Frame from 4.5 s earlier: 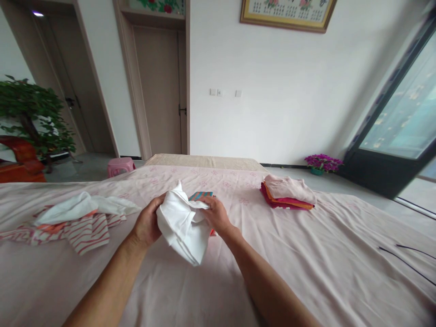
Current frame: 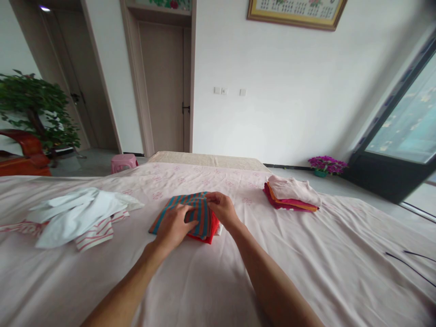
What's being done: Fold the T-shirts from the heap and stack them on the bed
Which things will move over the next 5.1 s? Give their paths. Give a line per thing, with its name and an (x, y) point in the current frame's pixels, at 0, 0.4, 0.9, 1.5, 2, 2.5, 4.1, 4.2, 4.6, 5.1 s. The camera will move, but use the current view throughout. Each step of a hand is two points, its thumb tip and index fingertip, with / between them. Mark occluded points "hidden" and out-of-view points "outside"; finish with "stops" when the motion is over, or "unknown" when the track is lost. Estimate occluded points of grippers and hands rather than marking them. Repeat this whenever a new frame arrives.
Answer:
teal and orange striped T-shirt: (189, 213) (191, 213) (178, 209) (195, 211) (127, 201) (95, 228) (66, 251) stops
bright red T-shirt: (212, 230) (212, 230) (212, 230) (212, 230) (212, 230) (199, 219) (185, 209) (185, 211) (178, 227) (168, 211)
left hand: (195, 218)/(194, 209) (181, 202)/(180, 204) (136, 186)/(134, 190) (193, 211)/(191, 205) (90, 175)/(81, 173) (129, 189)/(127, 182) (160, 186)/(165, 187) (161, 187)/(166, 189) (170, 192)/(175, 196) (141, 179)/(143, 177)
right hand: (209, 205)/(204, 197) (212, 207)/(203, 198) (215, 196)/(210, 194) (217, 187)/(217, 185) (212, 198)/(209, 193) (214, 211)/(208, 204) (210, 201)/(211, 203) (209, 201)/(212, 205) (216, 184)/(212, 194) (215, 189)/(214, 190)

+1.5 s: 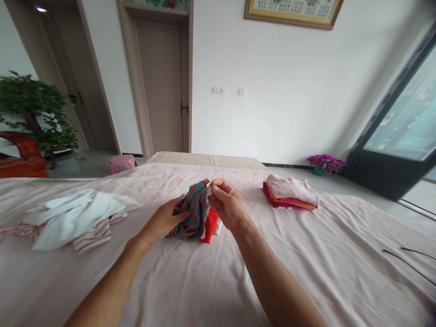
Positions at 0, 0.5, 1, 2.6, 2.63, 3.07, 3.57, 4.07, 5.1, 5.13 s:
teal and orange striped T-shirt: (192, 211) (124, 202) (92, 229) (65, 254) stops
bright red T-shirt: (211, 227) (211, 227) (196, 219) (179, 209) (179, 211) (168, 227) (164, 211) (115, 221) (90, 218) (90, 218)
white printed shirt with lime trim: (218, 228) (218, 228) (218, 228) (218, 228) (218, 228) (218, 228) (218, 228) (218, 228) (202, 218) (202, 218)
left hand: (191, 211)/(189, 205) (86, 176)/(77, 174) (126, 190)/(124, 183) (157, 186)/(163, 187) (159, 187)/(163, 189) (168, 193)/(172, 196) (139, 179)/(140, 178) (93, 192)/(61, 187) (141, 213)/(144, 204) (141, 213)/(144, 204)
right hand: (214, 186)/(215, 185) (210, 197)/(207, 193) (212, 211)/(207, 204) (208, 200)/(209, 203) (206, 201)/(210, 205) (214, 184)/(210, 194) (213, 189)/(212, 189) (212, 209)/(212, 201) (219, 204)/(217, 204) (219, 203)/(217, 204)

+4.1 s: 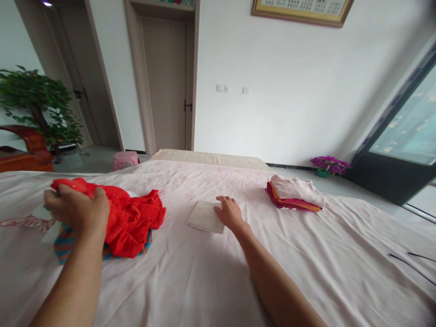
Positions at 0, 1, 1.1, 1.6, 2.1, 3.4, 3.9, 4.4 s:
bright red T-shirt: (123, 216) (99, 213) (99, 212) (115, 217) stops
white printed shirt with lime trim: (206, 217) (212, 217) (212, 216) (216, 212) (193, 221) (205, 215) (216, 218) (112, 160)
left hand: (101, 187)/(71, 181) (147, 209)/(150, 201) (147, 209)/(150, 201) (204, 224)/(208, 217) (170, 204)/(168, 196) (148, 187)/(144, 182) (193, 203)/(192, 209) (85, 159)/(80, 147)
right hand: (217, 207)/(216, 199) (223, 203)/(222, 203) (223, 202)/(222, 202) (220, 195)/(222, 198) (202, 212)/(202, 201) (233, 179)/(228, 185) (232, 180)/(226, 184) (218, 209)/(215, 206)

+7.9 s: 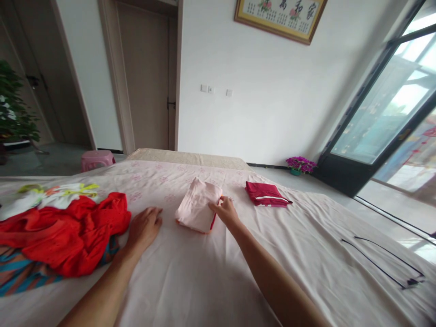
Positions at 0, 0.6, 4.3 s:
pale pink T-shirt: (199, 204) (199, 207) (33, 230)
magenta T-shirt: (214, 219) (214, 221) (183, 208)
orange T-shirt: (198, 230) hidden (211, 211)
left hand: (158, 217)/(161, 211) (184, 219)/(183, 215) (182, 214)/(179, 201)
right hand: (211, 205)/(216, 200) (216, 194)/(215, 194) (197, 203)/(191, 190)

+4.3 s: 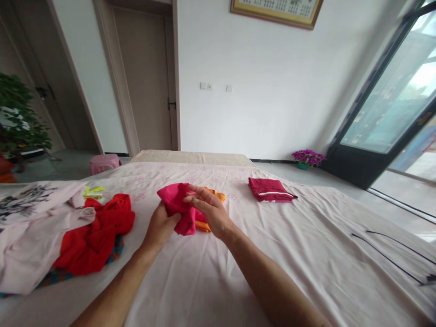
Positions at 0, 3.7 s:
magenta T-shirt: (181, 206) (48, 224)
orange T-shirt: (210, 209) (195, 238)
left hand: (182, 212)/(180, 200) (163, 195)/(162, 194)
right hand: (195, 201)/(189, 189) (219, 180)/(217, 186)

